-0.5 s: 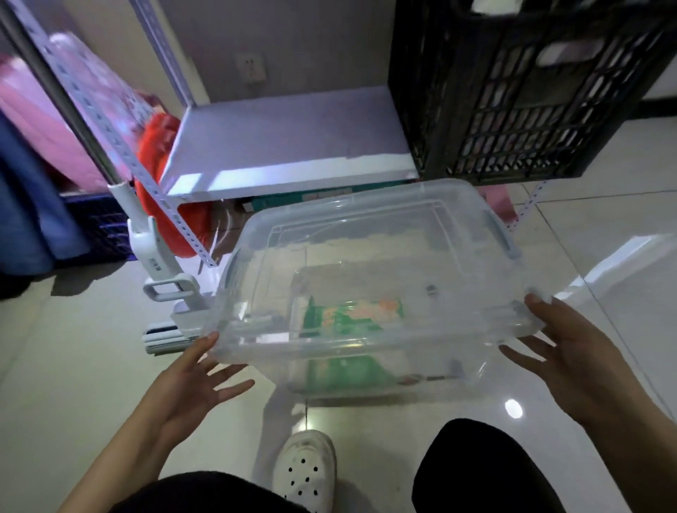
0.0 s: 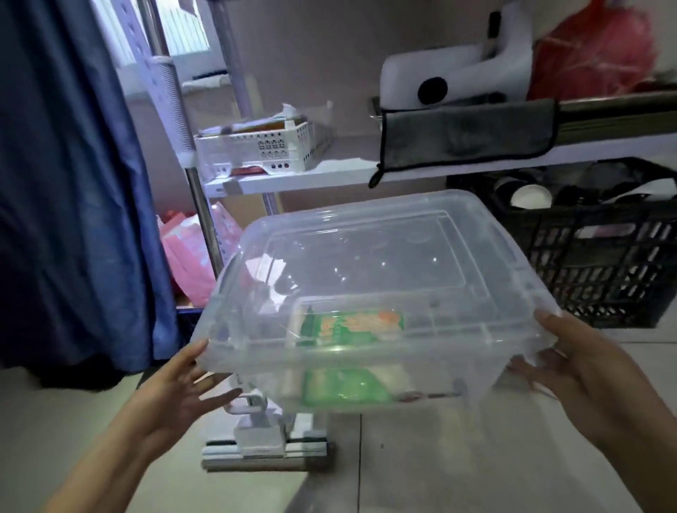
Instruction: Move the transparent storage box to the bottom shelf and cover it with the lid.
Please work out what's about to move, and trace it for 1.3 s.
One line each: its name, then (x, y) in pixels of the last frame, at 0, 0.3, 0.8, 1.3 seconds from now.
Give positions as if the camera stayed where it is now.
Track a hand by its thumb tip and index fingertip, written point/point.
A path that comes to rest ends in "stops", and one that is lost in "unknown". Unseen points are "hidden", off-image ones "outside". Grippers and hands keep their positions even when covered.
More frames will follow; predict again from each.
transparent plastic storage box with lid: (376, 307) (367, 280) (366, 261) (362, 247)
left hand: (206, 351)/(228, 348) (245, 281)/(252, 286) (283, 287)/(281, 274) (291, 247)/(293, 229)
right hand: (534, 317)/(524, 305) (496, 257)/(489, 256) (466, 282)/(465, 265) (455, 229)/(447, 212)

